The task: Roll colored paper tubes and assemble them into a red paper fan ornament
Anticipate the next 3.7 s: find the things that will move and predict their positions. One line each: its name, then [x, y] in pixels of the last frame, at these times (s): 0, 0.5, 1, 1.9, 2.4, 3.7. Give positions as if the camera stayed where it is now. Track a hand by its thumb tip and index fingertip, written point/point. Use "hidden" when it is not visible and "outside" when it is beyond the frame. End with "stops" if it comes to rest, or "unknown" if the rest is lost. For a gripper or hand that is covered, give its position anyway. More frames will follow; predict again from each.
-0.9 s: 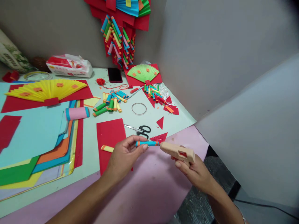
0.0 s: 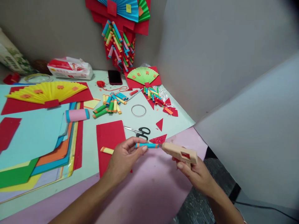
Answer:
right hand: [177, 164]/[170, 155] [177, 163]/[170, 154] [177, 163]/[170, 155] [175, 163]/[170, 158] [175, 164]/[171, 159] [177, 164]/[174, 160]

